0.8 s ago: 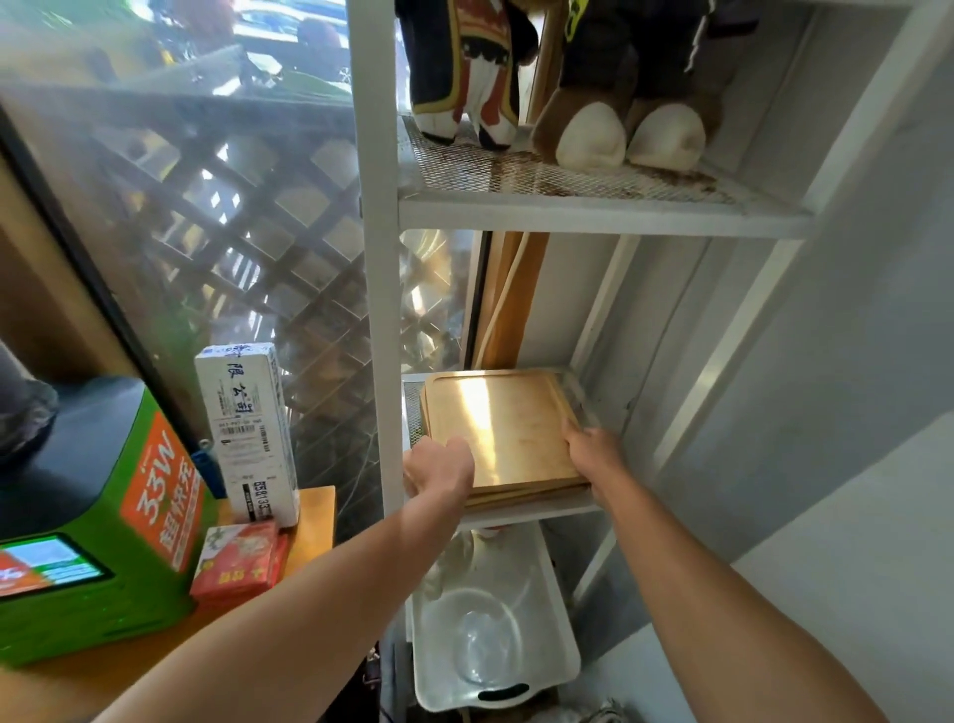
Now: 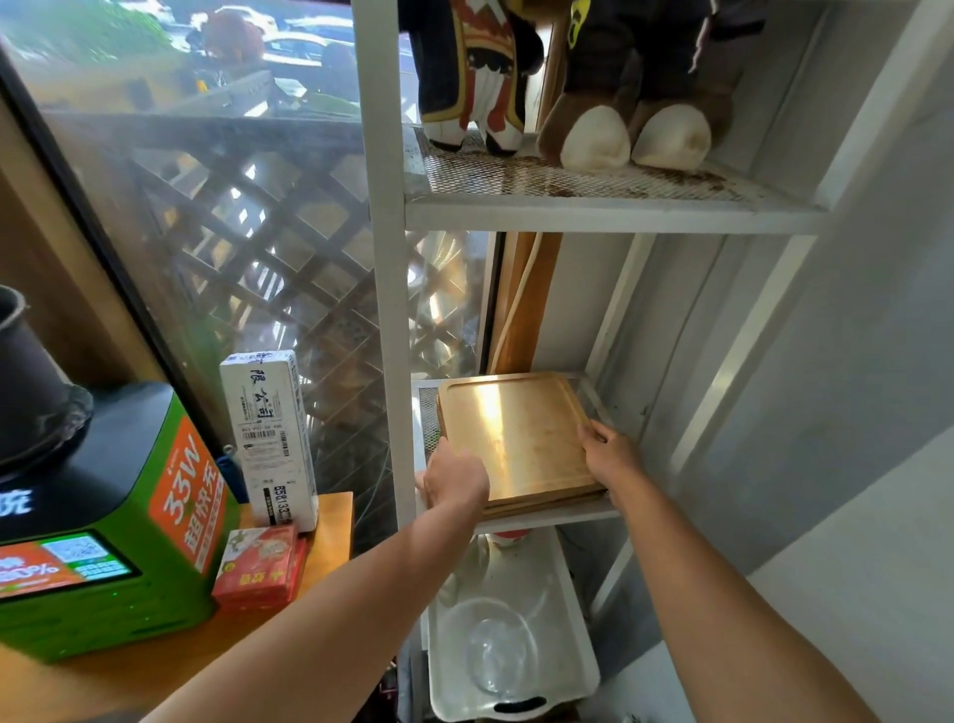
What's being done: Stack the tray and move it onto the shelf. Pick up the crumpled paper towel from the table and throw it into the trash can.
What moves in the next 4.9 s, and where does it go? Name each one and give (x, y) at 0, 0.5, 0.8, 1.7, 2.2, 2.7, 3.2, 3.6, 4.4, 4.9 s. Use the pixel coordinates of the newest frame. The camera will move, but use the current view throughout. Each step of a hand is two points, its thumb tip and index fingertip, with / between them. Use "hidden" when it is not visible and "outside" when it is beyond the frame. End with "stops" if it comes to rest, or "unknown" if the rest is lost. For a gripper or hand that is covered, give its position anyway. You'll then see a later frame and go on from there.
left hand: (455, 450)/(455, 447) (475, 478)/(461, 466) (492, 527)/(473, 514) outside outside outside outside outside outside outside
right hand: (578, 421)/(587, 417) (579, 457)/(604, 451) (568, 508)/(581, 496) outside outside outside outside outside outside outside

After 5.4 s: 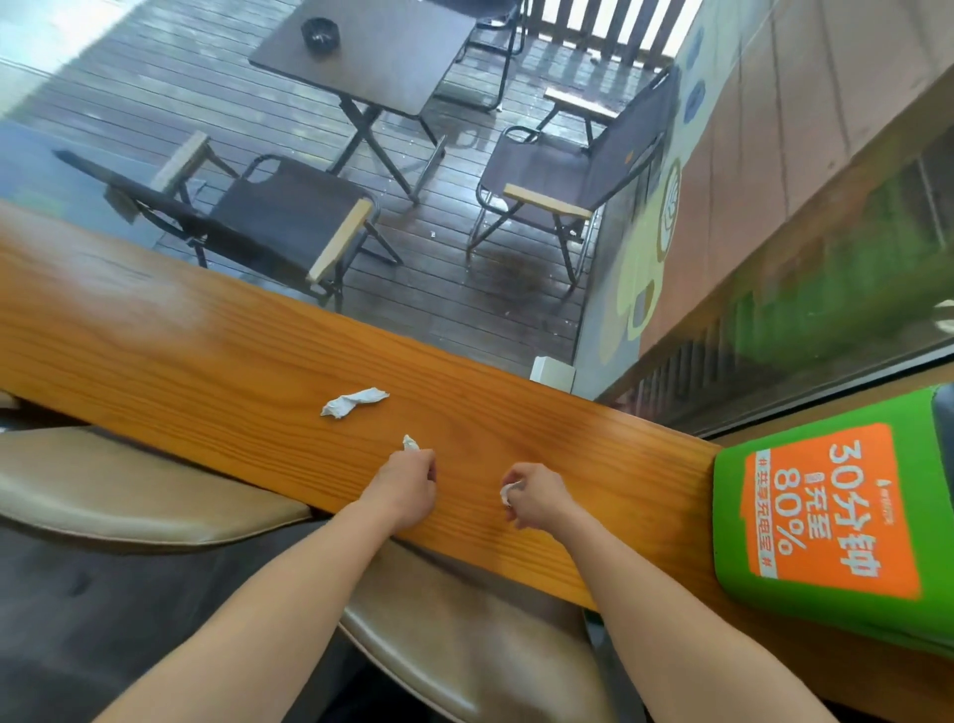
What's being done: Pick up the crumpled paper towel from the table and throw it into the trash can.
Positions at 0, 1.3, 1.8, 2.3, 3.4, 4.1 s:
crumpled paper towel wad: (508, 492) (409, 444) (411, 461) (476, 505) outside outside
long twisted paper towel: (353, 401) (372, 395) (377, 417) (426, 468) hidden hidden
left hand: (425, 476)/(434, 482) (364, 395)/(360, 364) (360, 413)/(359, 413) (436, 468)/(413, 482) outside outside
right hand: (515, 492)/(503, 494) (413, 449)/(414, 424) (417, 459)/(415, 456) (471, 511)/(453, 508) outside outside

